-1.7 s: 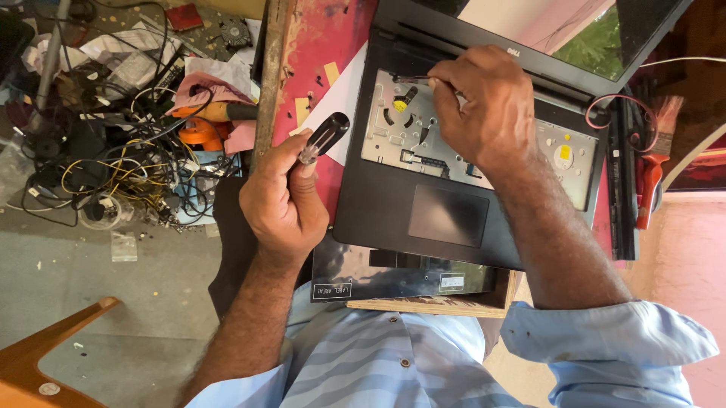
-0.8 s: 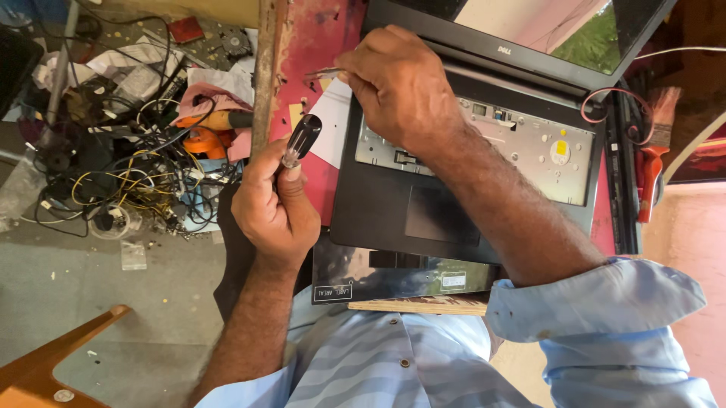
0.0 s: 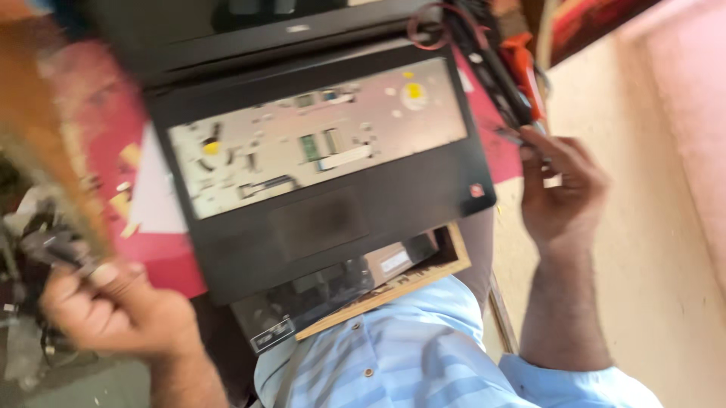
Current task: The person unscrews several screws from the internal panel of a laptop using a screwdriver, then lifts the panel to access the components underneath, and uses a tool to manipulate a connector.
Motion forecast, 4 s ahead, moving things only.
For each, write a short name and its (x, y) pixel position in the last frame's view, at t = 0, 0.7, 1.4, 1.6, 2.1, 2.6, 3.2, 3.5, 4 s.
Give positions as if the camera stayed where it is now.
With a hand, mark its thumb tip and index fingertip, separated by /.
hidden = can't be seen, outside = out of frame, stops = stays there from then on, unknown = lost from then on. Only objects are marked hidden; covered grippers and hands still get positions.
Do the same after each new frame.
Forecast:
screwdriver with black and clear handle: (82, 263) (80, 251) (94, 256) (104, 266) (225, 352) (362, 337) (507, 117) (500, 115) (499, 118)
metal tweezers: (524, 145) (493, 139) (488, 129) stops
left hand: (104, 269)/(95, 263) (97, 258)/(95, 255) (110, 265)/(97, 254) (113, 273)/(98, 259) (204, 345)/(194, 329) (347, 346)/(340, 328) (202, 235)/(166, 215) (187, 227)/(139, 194) (193, 219)/(139, 184)
right hand: (531, 144)/(531, 130) (500, 144)/(502, 137) (338, 158)/(326, 141) (279, 239)/(264, 194) (327, 397)/(295, 304) (373, 354)/(355, 321) (525, 136)/(516, 124) (522, 139)/(510, 126) (523, 139)/(505, 127)

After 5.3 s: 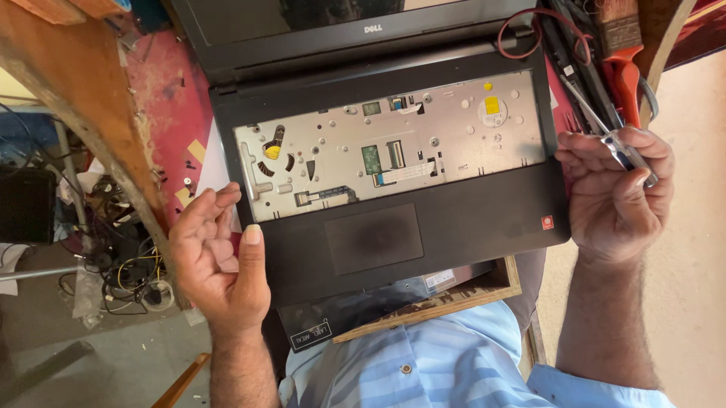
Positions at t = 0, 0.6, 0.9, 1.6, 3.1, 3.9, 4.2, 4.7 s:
screwdriver with black and clear handle: (609, 138) (608, 136) (600, 139) (608, 129) (611, 139) (617, 141) (626, 146) (457, 193)
left hand: (253, 230)/(211, 201) (244, 228)/(204, 203) (251, 234)/(209, 205) (317, 223)/(317, 219) (368, 171)/(365, 170) (367, 187)/(365, 184) (367, 206)/(366, 182) (267, 276)/(258, 271)
right hand: (642, 170)/(623, 145) (639, 165)/(622, 138) (626, 166)/(617, 138) (617, 153)/(622, 130) (620, 159)/(622, 135) (628, 163)/(628, 137) (631, 172)/(633, 147) (464, 199)/(448, 183)

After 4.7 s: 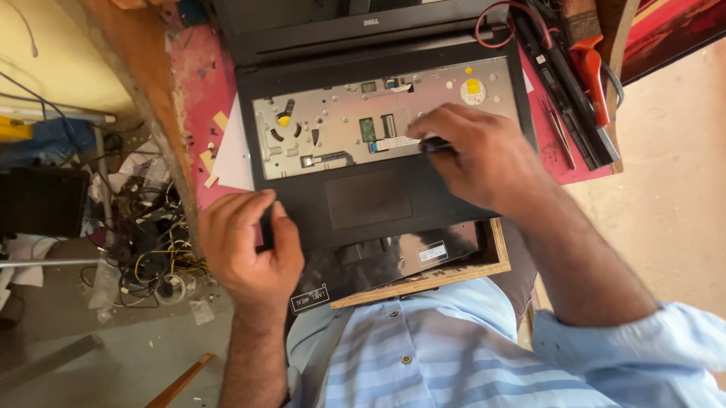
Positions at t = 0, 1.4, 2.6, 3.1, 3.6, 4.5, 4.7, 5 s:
screwdriver with black and clear handle: (433, 144) (457, 143) (408, 177) (490, 194) (549, 215) (463, 220) (461, 194) (444, 100)
white ribbon cable with blue tab: (394, 143) (394, 143) (394, 136) (390, 136) (397, 136) (405, 138) (417, 137) (420, 136)
left hand: (275, 205)/(268, 193) (236, 221)/(225, 211) (243, 190)/(234, 181) (320, 200)/(297, 170) (405, 201)/(360, 143) (420, 199)/(383, 141) (425, 208)/(402, 140) (420, 210)/(405, 141)
right hand: (440, 152)/(425, 133) (422, 159)/(434, 127) (409, 193)/(404, 179) (488, 201)/(497, 193) (547, 218)/(554, 214) (454, 231)/(468, 218) (448, 211)/(458, 194) (421, 150)/(438, 113)

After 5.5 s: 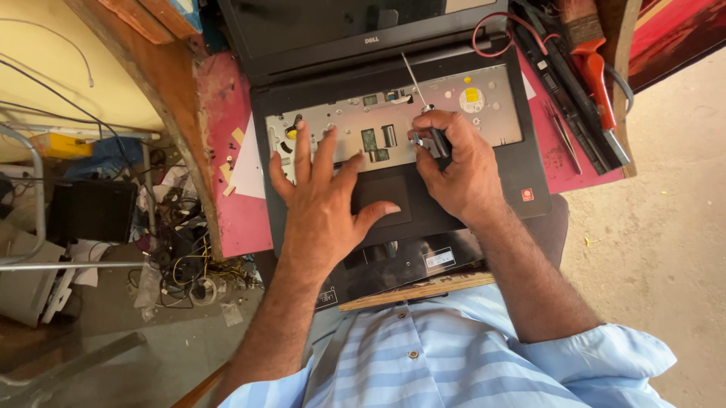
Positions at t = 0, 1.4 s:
screwdriver with black and clear handle: (429, 111) (701, 221)
white ribbon cable with blue tab: (417, 139) (396, 154)
left hand: (398, 210)/(359, 162) (299, 208)/(247, 158)
right hand: (422, 147)/(424, 123) (661, 211)/(647, 206)

